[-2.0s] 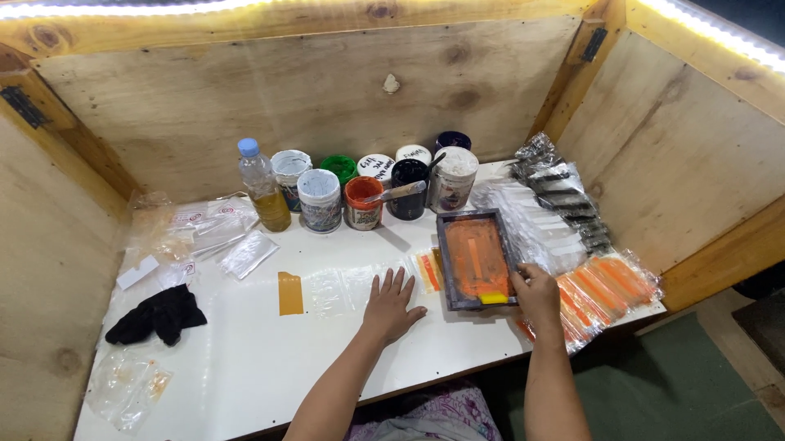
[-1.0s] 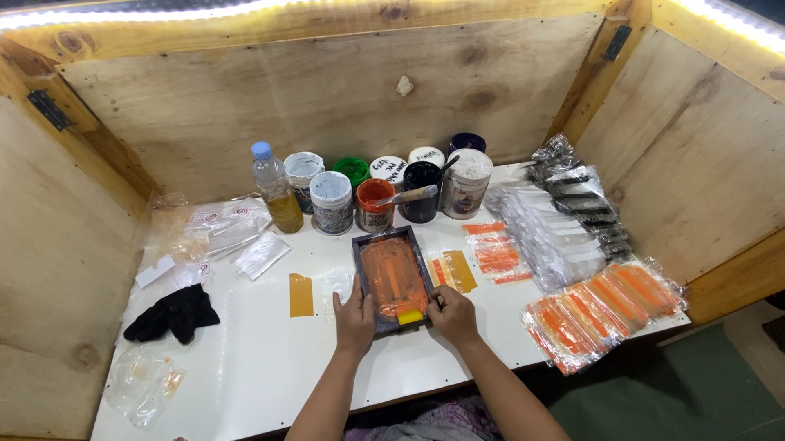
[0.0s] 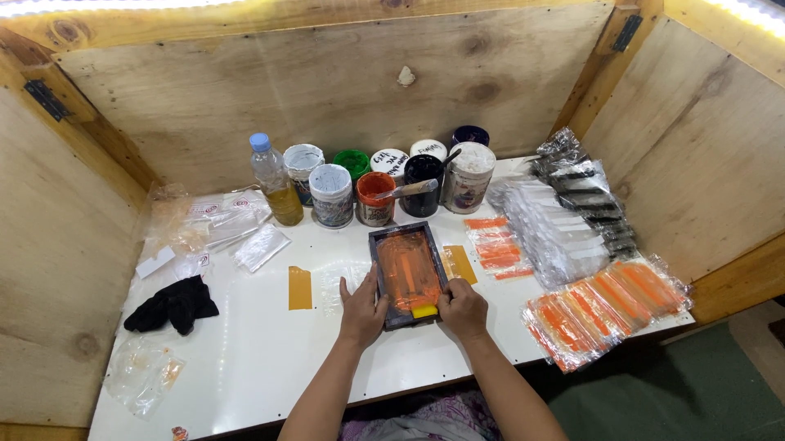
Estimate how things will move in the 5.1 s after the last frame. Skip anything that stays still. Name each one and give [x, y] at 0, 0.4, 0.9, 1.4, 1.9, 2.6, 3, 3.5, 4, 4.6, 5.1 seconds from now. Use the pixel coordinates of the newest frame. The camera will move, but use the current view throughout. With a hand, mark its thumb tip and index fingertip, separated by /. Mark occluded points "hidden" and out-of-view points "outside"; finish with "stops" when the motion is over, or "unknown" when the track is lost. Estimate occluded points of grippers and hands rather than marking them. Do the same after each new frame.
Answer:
small yellow squeegee: [424, 311] [424, 311] [406, 316] [419, 310] stops
left hand: [386, 296]/[377, 264] [381, 296]/[374, 267] [367, 296]/[360, 265] [378, 299]/[370, 263] [382, 298]/[376, 264] [383, 297]/[378, 265] [376, 299]/[370, 267] [374, 299]/[368, 267] [377, 297]/[374, 267] [380, 296]/[379, 276] [379, 295]/[379, 272]
right hand: [448, 296]/[447, 296] [446, 297]/[446, 298] [429, 316]/[437, 315] [444, 309]/[449, 313] [451, 311]/[452, 314] [452, 313]/[451, 315] [445, 314]/[446, 318] [443, 315]/[443, 319] [449, 314]/[448, 317] [448, 313]/[443, 313] [448, 313]/[443, 313]

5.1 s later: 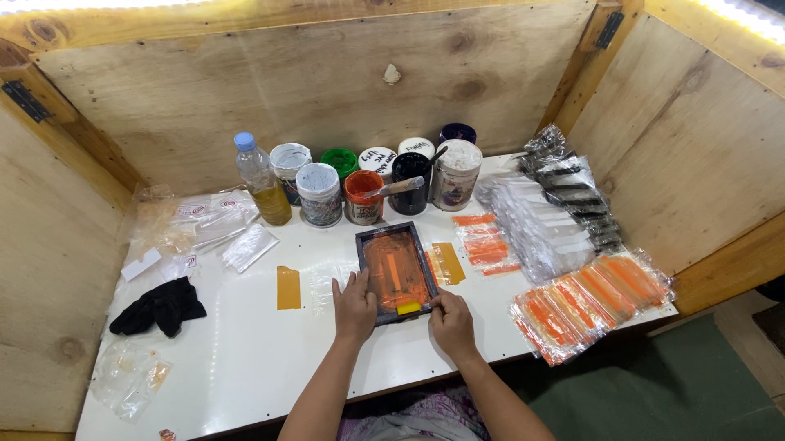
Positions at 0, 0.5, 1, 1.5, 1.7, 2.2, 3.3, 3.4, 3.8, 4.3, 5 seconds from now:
small yellow squeegee: [408, 307] [408, 307] [408, 307] [408, 307] [408, 307] [408, 307] [408, 307] [408, 307] [405, 312] [398, 290] [396, 290]
left hand: [368, 294]/[368, 271] [367, 295]/[367, 271] [366, 295]/[366, 273] [365, 296]/[365, 276] [367, 296]/[367, 280] [364, 288]/[360, 272] [360, 287]/[358, 269] [359, 285]/[355, 266] [387, 317]/[369, 259] [381, 323]/[364, 265] [382, 330]/[364, 268]
right hand: [437, 310]/[432, 310] [437, 308]/[432, 310] [437, 309]/[433, 309] [438, 309]/[433, 310] [437, 310]/[431, 310] [438, 310]/[434, 304] [440, 309]/[436, 305] [437, 306]/[435, 303] [408, 326]/[405, 315] [406, 296]/[404, 298] [409, 296]/[404, 297]

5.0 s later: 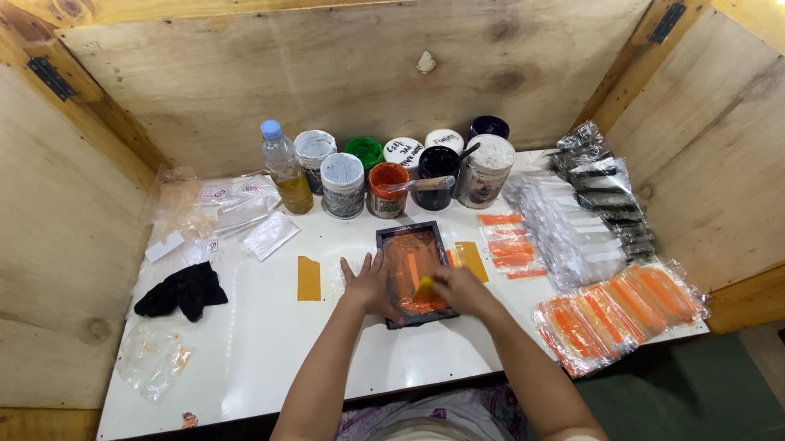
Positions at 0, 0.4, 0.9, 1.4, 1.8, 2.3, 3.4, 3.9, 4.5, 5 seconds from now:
small yellow squeegee: [424, 287] [413, 242] [415, 242] [412, 240] [407, 297] [432, 302] [409, 248] [414, 236] [409, 245] [412, 261]
right hand: [433, 291]/[427, 291] [417, 246]/[413, 243] [418, 244]/[417, 245] [416, 245]/[414, 245] [413, 302]/[410, 297] [447, 297]/[434, 301] [418, 249]/[412, 246] [423, 239]/[416, 236] [421, 246]/[411, 247] [424, 267]/[418, 266]

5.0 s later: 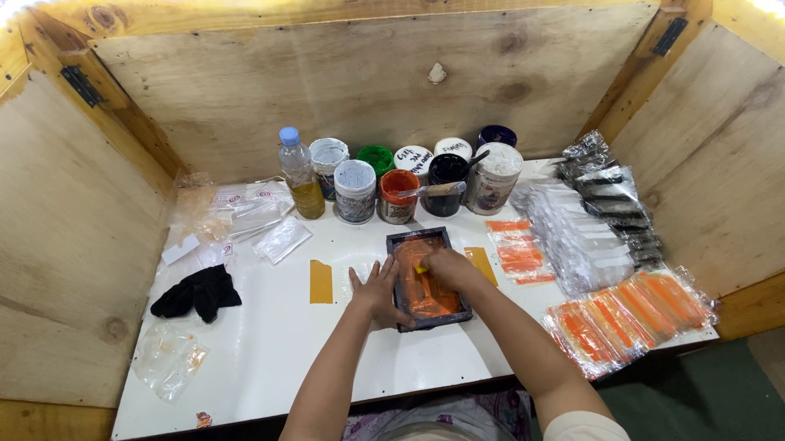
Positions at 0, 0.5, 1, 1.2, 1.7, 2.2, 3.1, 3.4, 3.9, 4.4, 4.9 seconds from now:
small yellow squeegee: [421, 267] [430, 301] [425, 247] [421, 257] [424, 301] [429, 252] [430, 304] [431, 265] [420, 273] [433, 311] [439, 308]
right hand: [433, 273]/[426, 273] [441, 305]/[433, 303] [430, 250]/[423, 248] [427, 266]/[421, 260] [437, 306]/[430, 305] [435, 257]/[430, 254] [442, 309]/[437, 306] [435, 272]/[428, 271] [430, 284]/[424, 280] [446, 311]/[435, 311] [448, 310]/[447, 312]

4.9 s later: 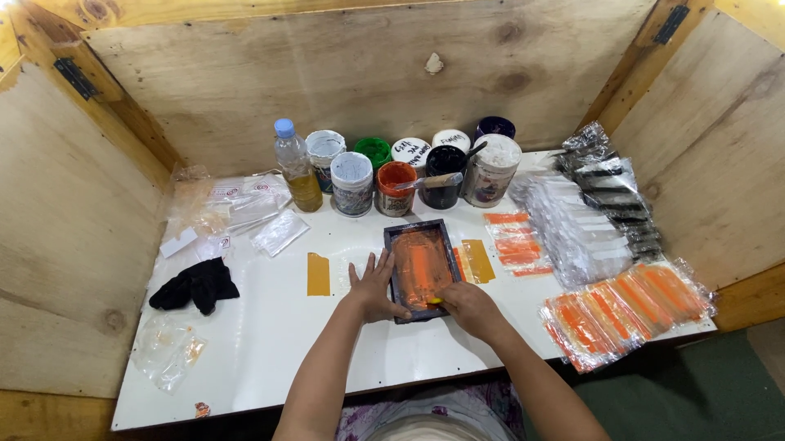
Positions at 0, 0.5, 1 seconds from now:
small yellow squeegee: [434, 300] [423, 280] [427, 278]
right hand: [444, 302]/[442, 304] [426, 284]/[428, 282] [426, 283]/[432, 286]

